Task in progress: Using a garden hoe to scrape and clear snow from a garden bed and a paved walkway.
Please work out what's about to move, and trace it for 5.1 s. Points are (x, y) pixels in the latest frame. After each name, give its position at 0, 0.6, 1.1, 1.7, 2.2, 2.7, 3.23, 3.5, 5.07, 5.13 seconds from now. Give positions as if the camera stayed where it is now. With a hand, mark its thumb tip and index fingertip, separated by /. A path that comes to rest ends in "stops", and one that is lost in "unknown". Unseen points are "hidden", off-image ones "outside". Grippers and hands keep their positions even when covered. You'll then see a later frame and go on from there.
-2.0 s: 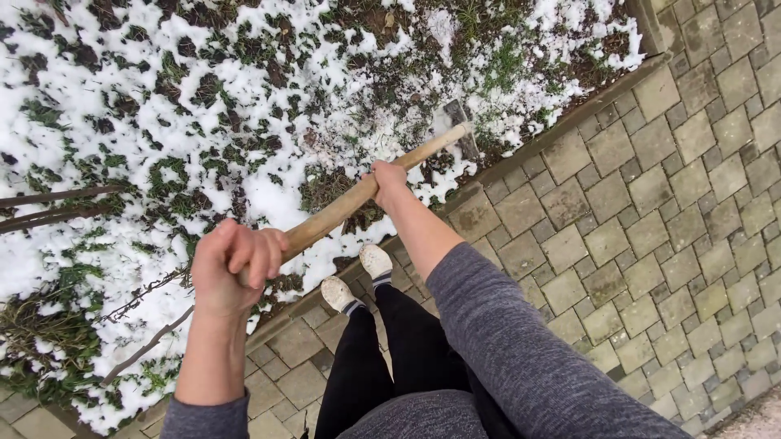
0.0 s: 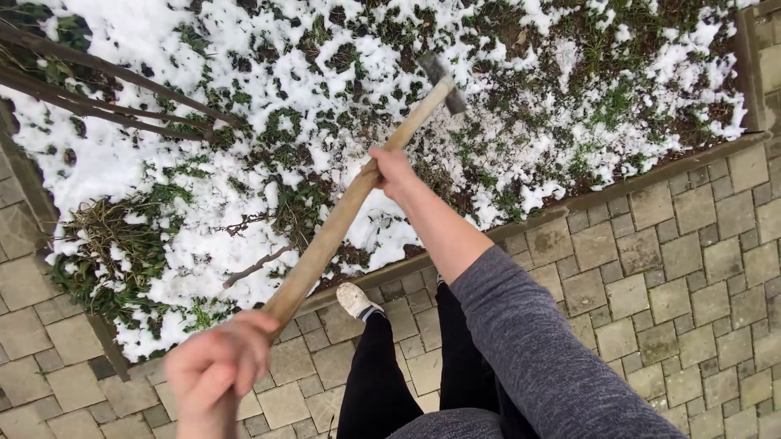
wooden-handled shovel: (358, 193) (357, 180) (247, 325) (252, 112) (306, 202) (342, 277) (371, 167) (334, 257) (306, 385) (310, 384)
left hand: (235, 350)/(244, 382) (269, 275)/(284, 318) outside (309, 186)/(313, 192) (359, 340)/(343, 345) outside (397, 296)/(391, 291) (332, 417)/(330, 410) unknown
right hand: (367, 153)/(380, 154) (352, 164)/(368, 172) (267, 270)/(281, 263) (273, 147)/(282, 146) (316, 233)/(319, 234) (331, 269)/(340, 263) (361, 188)/(380, 167) (327, 263)/(353, 238) (288, 398)/(292, 404) (290, 398)/(295, 403)

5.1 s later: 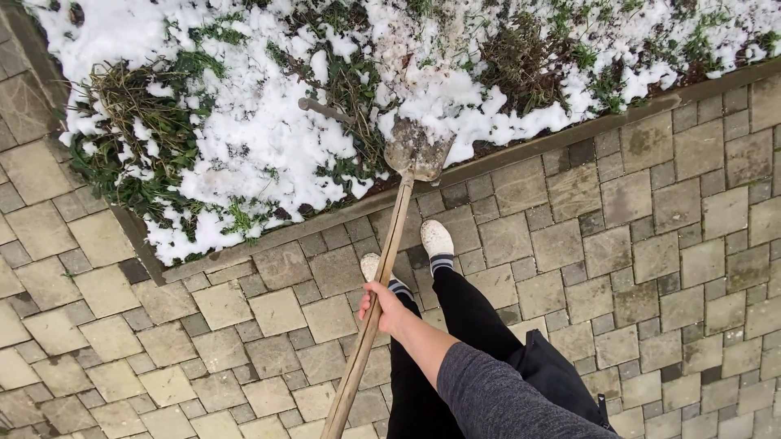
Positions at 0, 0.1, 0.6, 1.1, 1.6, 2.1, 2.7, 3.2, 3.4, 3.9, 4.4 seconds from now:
wooden-handled shovel: (383, 276) (387, 274) (397, 257) (396, 235) (425, 142) (433, 124) (453, 92) (374, 176) (280, 284) outside outside
right hand: (362, 288)/(368, 295) (364, 289)/(370, 295) (372, 280)/(379, 284) (376, 243)/(384, 247) (413, 148)/(416, 154) (421, 122)/(420, 129) (440, 96)/(445, 102) (353, 182)/(356, 185) (277, 272)/(281, 276) (73, 406)/(78, 400) outside

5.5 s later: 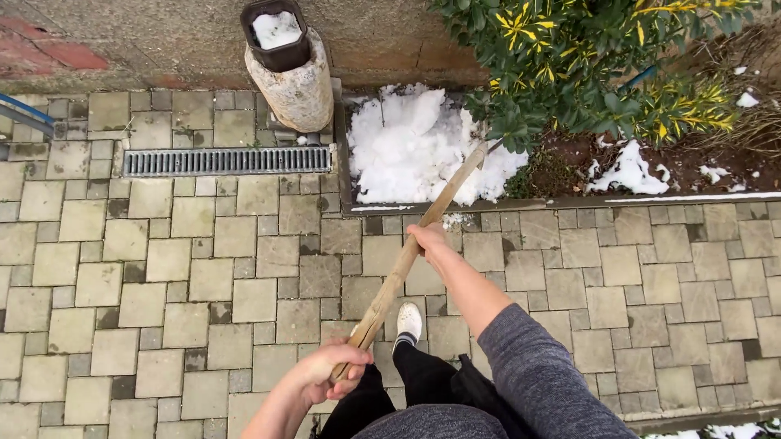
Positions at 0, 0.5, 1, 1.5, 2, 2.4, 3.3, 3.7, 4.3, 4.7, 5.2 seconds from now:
wooden-handled shovel: (422, 229) (435, 229) (446, 208) (438, 247) (494, 365) outside outside outside outside outside outside
left hand: (372, 363)/(354, 371) (377, 361)/(375, 352) (410, 310)/(406, 310) (303, 335)/(311, 326) (364, 297)/(375, 308) (416, 367)/(422, 382) outside outside outside outside outside
right hand: (409, 232)/(416, 232) (417, 234)/(432, 237) (428, 224)/(433, 229) (417, 242)/(420, 245) (481, 332)/(473, 331) outside outside outside outside outside outside

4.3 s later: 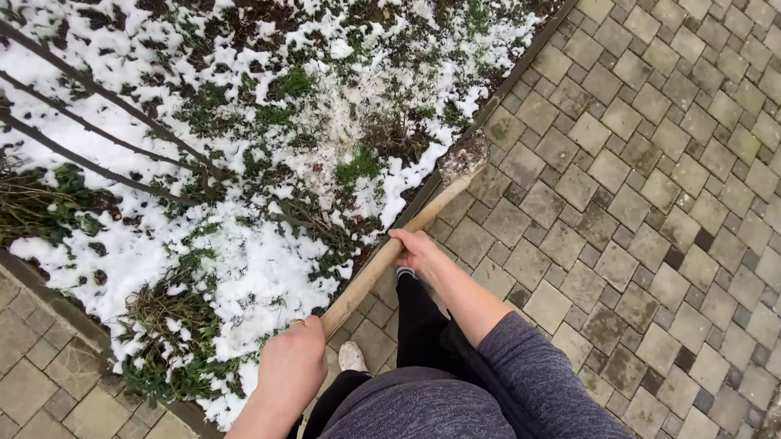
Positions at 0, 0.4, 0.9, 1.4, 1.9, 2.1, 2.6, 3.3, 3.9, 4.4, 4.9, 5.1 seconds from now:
wooden-handled shovel: (403, 238) (446, 138) (407, 153) (361, 170) (305, 179) (291, 167) (267, 127) (310, 32) (324, 61) (333, 148) (333, 190) (347, 211)
left hand: (308, 350)/(311, 342) (432, 217)/(421, 224) (380, 215)/(374, 221) (294, 213)/(288, 222) (221, 220)/(211, 208) (212, 169)/(207, 176) (189, 98)/(173, 99) (327, 87)/(315, 109) (337, 106)/(339, 123) (358, 213)/(363, 223) (371, 259)/(375, 267) (395, 284)/(399, 293)
right hand: (389, 230)/(401, 234) (426, 157)/(440, 156) (386, 174)/(406, 173) (347, 179)/(360, 188) (299, 183)/(307, 191) (301, 168)/(305, 175) (282, 134)/(294, 145) (304, 73)/(317, 61) (312, 94)/(330, 85) (325, 173)/(335, 180) (326, 217)/(330, 215) (345, 237)/(349, 236)

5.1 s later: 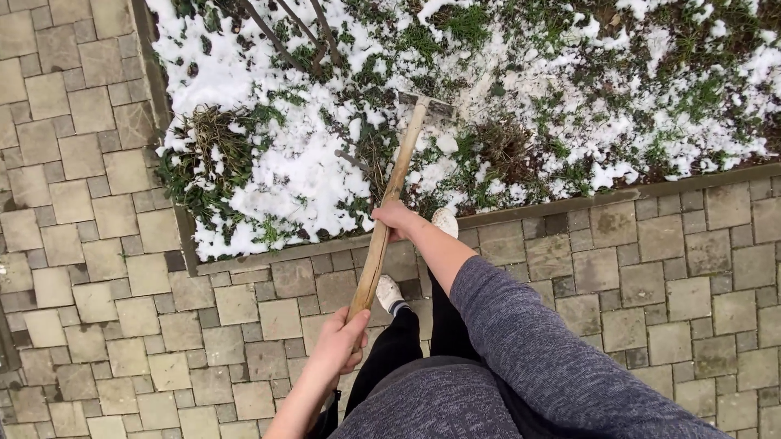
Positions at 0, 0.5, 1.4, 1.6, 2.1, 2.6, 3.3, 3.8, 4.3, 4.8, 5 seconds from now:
wooden-handled shovel: (389, 205) (367, 282) (373, 282) (388, 254) (369, 304) (375, 260) (220, 311) (174, 327) (279, 273) (189, 283) (111, 293)
left hand: (365, 313)/(362, 322) (314, 396)/(311, 400) (330, 400)/(329, 388) (368, 372)/(366, 366) (311, 422)/(307, 419) (309, 339)/(298, 367) (71, 368)/(62, 401) (5, 427)/(2, 428) (148, 322)/(133, 344) (10, 327)/outside outside
right hand: (373, 218)/(379, 218) (354, 276)/(362, 276) (364, 279)/(369, 278) (378, 257)/(388, 250) (362, 290)/(368, 290) (381, 240)/(393, 241) (261, 289)/(282, 285) (240, 281)/(246, 284) (305, 246)/(318, 244) (236, 252)/(255, 255) (183, 259)/(194, 260)

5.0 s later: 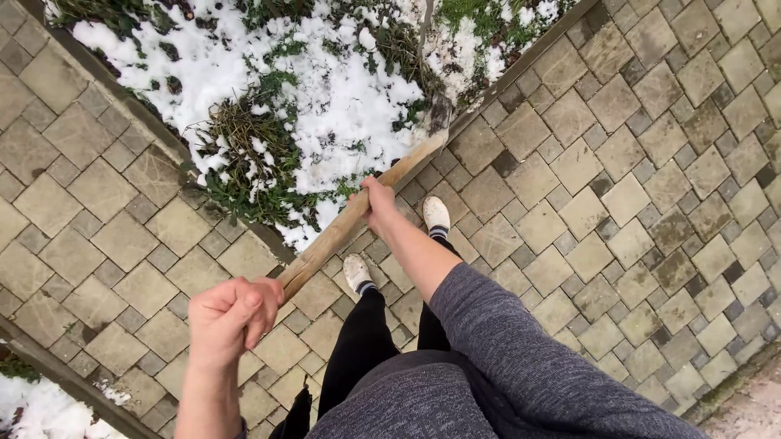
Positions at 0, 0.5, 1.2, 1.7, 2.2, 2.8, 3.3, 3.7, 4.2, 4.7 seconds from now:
wooden-handled shovel: (359, 207) (326, 213) (445, 103) (382, 166) (297, 140) (294, 142) (291, 153) (316, 120) (313, 177) (290, 240)
left hand: (261, 292)/(257, 327) (165, 391)/(101, 407) (434, 148)/(446, 170) (235, 218)/(268, 269) (330, 305)/(324, 306) (269, 252)/(296, 279) (245, 303)/(280, 319) (302, 201)/(317, 233) (291, 296)/(302, 331) (243, 368)/(250, 399)
right hand: (361, 182)/(363, 186) (325, 190)/(323, 198) (424, 100)/(423, 104) (388, 145)/(392, 149) (284, 127)/(300, 130) (290, 146)/(301, 142) (285, 152)/(300, 152) (314, 118)/(325, 115) (320, 174)/(328, 177) (294, 229)/(300, 228)

